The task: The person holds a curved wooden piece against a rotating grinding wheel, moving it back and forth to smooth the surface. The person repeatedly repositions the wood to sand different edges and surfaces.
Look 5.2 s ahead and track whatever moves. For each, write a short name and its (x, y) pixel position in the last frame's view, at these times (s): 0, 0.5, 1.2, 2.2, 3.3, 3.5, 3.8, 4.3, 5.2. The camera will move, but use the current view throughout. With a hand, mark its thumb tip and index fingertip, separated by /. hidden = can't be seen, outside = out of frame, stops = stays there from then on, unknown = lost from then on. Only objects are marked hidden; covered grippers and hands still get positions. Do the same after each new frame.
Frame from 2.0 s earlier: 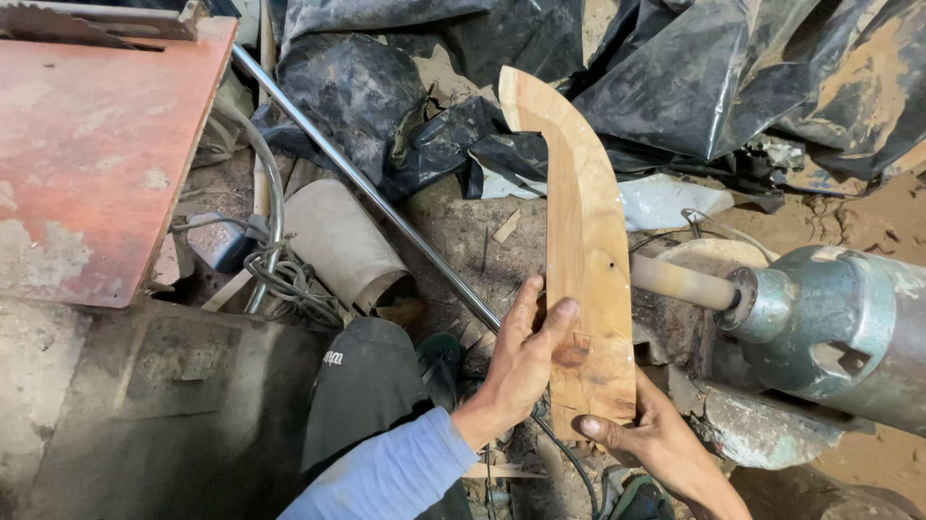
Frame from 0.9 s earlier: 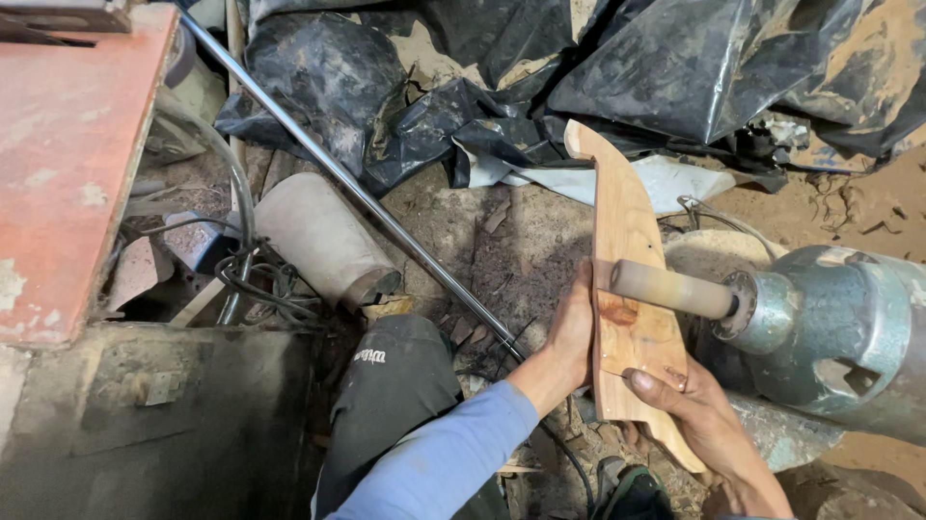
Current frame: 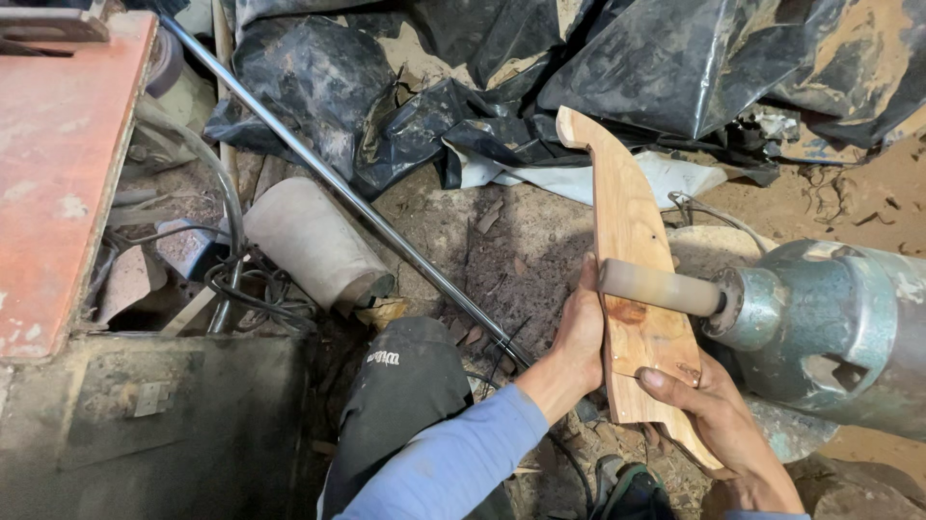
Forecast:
curved wooden piece: (635, 264) (634, 263) (607, 260) (636, 265) (627, 260) (632, 259) (620, 261) (625, 260) (613, 259)
left hand: (585, 260)/(631, 269) (584, 257)/(657, 261) (559, 254)/(611, 261) (588, 260)/(659, 264) (578, 254)/(652, 255) (581, 259)/(644, 263) (572, 246)/(643, 251) (579, 251)/(649, 252) (568, 249)/(642, 254)
right hand: (650, 377)/(638, 348) (648, 375)/(636, 348) (617, 368)/(608, 334) (655, 377)/(639, 349) (646, 373)/(631, 340) (647, 374)/(633, 352) (639, 373)/(622, 354) (647, 370)/(629, 356) (634, 368)/(617, 343)

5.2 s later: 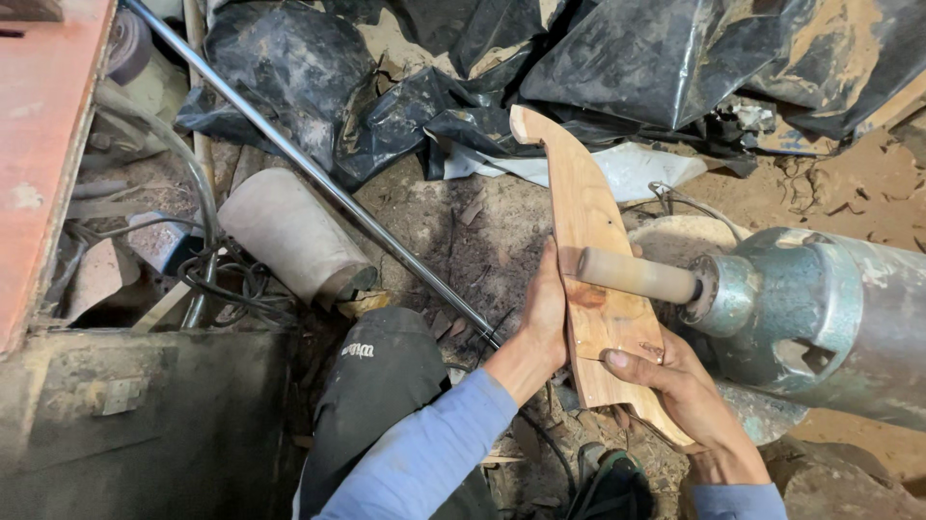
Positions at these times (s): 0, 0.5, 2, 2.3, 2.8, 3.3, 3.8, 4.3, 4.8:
curved wooden piece: (593, 248) (572, 264) (585, 252) (601, 252) (595, 260) (608, 253) stops
left hand: (549, 240)/(622, 243) (525, 245)/(577, 262) (538, 226)/(596, 244) (551, 238)/(630, 239) (547, 237)/(615, 233) (561, 227)/(632, 225) (562, 225)/(634, 226) (564, 225)/(632, 224) (556, 227)/(631, 227)
right hand: (614, 356)/(598, 332) (584, 359)/(574, 328) (600, 357)/(589, 326) (620, 362)/(603, 337) (620, 367)/(604, 344) (637, 362)/(617, 344) (639, 361)/(619, 336) (638, 361)/(618, 338) (635, 363)/(615, 345)

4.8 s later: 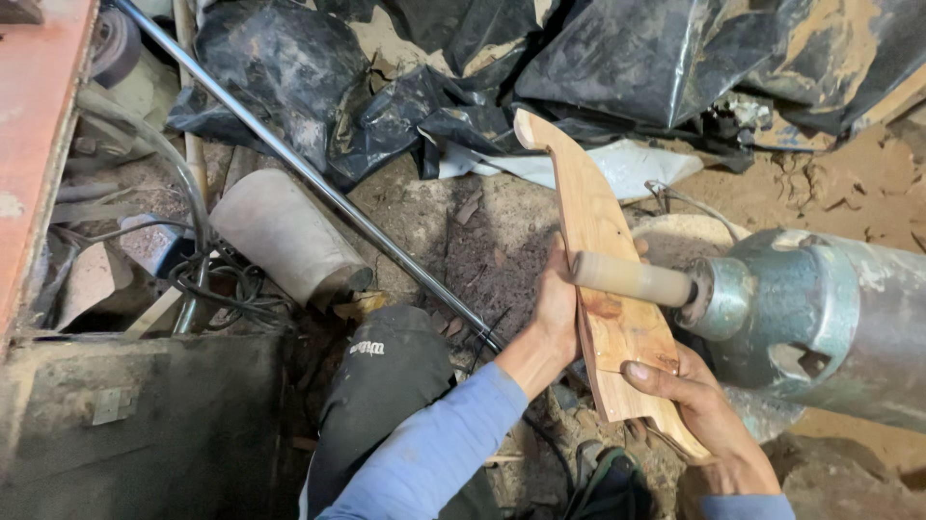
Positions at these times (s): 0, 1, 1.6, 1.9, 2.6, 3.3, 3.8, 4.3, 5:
curved wooden piece: (600, 257) (591, 257) (604, 257) (603, 257) (607, 255) (596, 253) (586, 255) (561, 264) (551, 271)
left hand: (551, 230)/(626, 229) (542, 234)/(612, 235) (553, 228)/(628, 232) (553, 230)/(625, 230) (559, 226)/(628, 227) (547, 223)/(622, 225) (542, 220)/(619, 231) (514, 247)/(574, 250) (553, 310)/(540, 277)
right hand: (631, 368)/(611, 348) (628, 371)/(609, 375) (641, 370)/(619, 368) (643, 373)/(621, 374) (649, 373)/(629, 377) (639, 368)/(618, 362) (626, 370)/(606, 362) (585, 378)/(572, 360) (571, 382)/(567, 350)

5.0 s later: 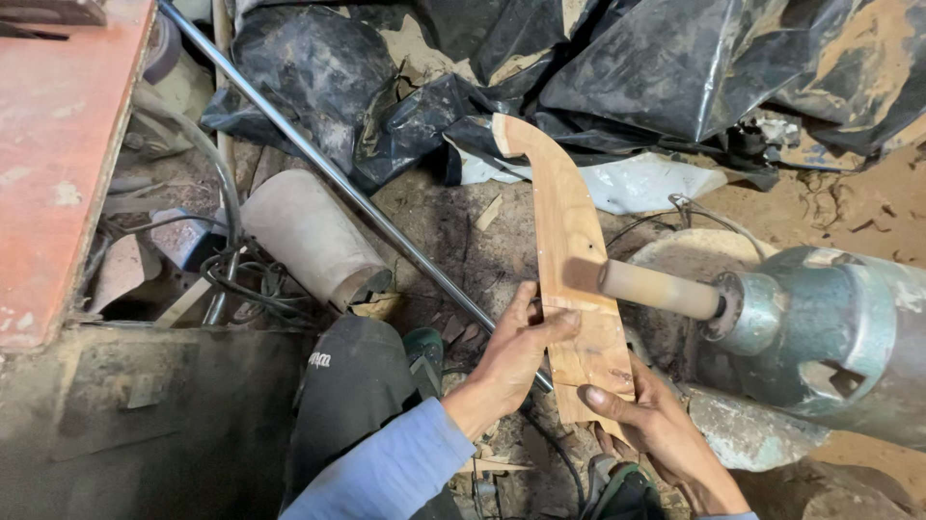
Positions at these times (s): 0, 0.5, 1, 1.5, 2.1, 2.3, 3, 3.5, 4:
curved wooden piece: (574, 274) (559, 264) (549, 277) (587, 265) (604, 259) (601, 259) (608, 261) (619, 262) (604, 273)
left hand: (575, 314)/(563, 279) (537, 299)/(546, 297) (516, 277)/(524, 265) (543, 251)/(571, 249) (560, 244)/(587, 245) (557, 243)/(585, 252) (566, 243)/(596, 256) (567, 243)/(605, 265) (560, 253)/(592, 261)
right hand: (591, 386)/(587, 354) (581, 405)/(575, 360) (581, 408)/(575, 367) (590, 368)/(582, 329) (607, 363)/(596, 322) (609, 363)/(597, 326) (605, 362)/(605, 324) (622, 365)/(610, 327) (609, 368)/(597, 340)

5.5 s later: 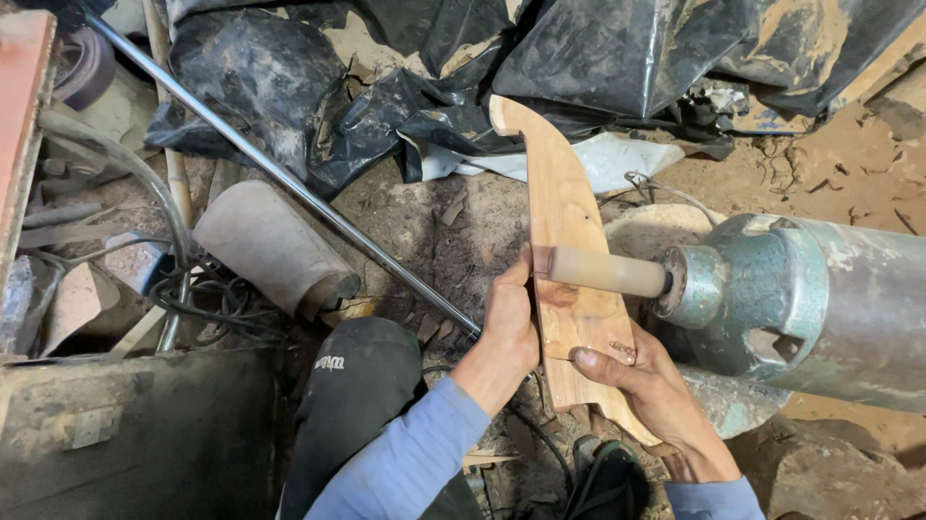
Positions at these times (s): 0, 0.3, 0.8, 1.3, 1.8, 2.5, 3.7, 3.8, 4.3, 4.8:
curved wooden piece: (570, 250) (590, 252) (594, 251) (584, 250) (572, 252) (559, 250) (546, 295) (523, 305) (490, 309) (457, 330)
left hand: (526, 235)/(563, 240) (546, 252)/(585, 256) (549, 247)/(584, 250) (538, 248)/(575, 252) (528, 247)/(562, 250) (511, 251)/(547, 256) (497, 274)/(541, 278) (478, 283)/(520, 292) (472, 330)/(484, 305) (456, 351)/(477, 324)
right hand: (580, 351)/(570, 315) (602, 358)/(590, 325) (601, 359)/(590, 329) (595, 356)/(586, 317) (585, 357)/(576, 320) (569, 353)/(562, 313) (565, 387)/(568, 351) (553, 411)/(550, 360) (550, 468)/(539, 394) (568, 451)/(557, 401)

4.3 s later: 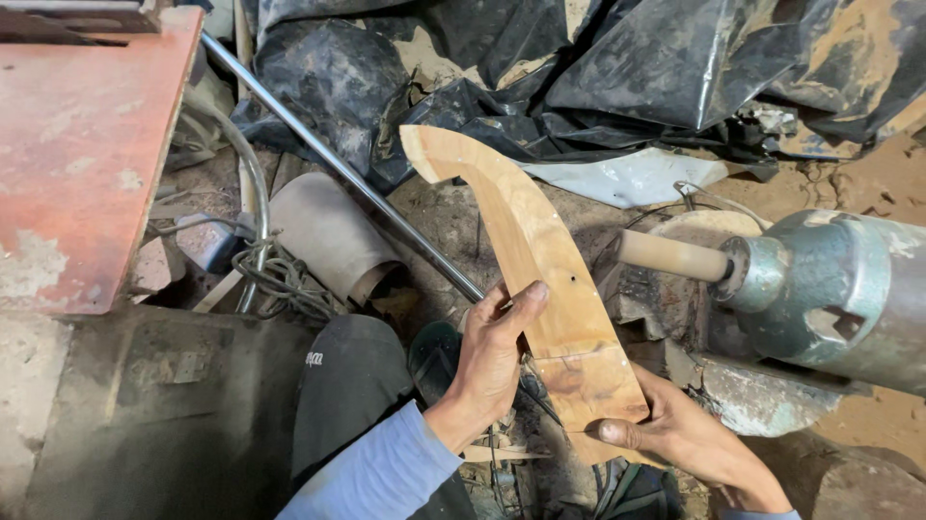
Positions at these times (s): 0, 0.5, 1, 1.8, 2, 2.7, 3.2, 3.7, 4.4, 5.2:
curved wooden piece: (547, 282) (518, 296) (471, 341) (608, 352) (623, 340) (652, 307) (640, 303) (632, 300) stops
left hand: (536, 292)/(544, 275) (528, 302)/(543, 285) (534, 339)/(519, 303) (576, 275)/(591, 269) (577, 265)/(595, 267) (602, 246)/(606, 241) (585, 251)/(594, 235) (577, 237)/(589, 235) (568, 243)/(581, 240) (577, 242)/(589, 243)
right hand: (596, 429)/(582, 370) (613, 416)/(599, 377) (594, 366)/(559, 369) (603, 365)/(602, 319) (619, 355)/(610, 313) (657, 313)/(634, 309) (643, 306)/(621, 293) (634, 304)/(612, 284) (621, 309)/(601, 296) (629, 310)/(611, 289)

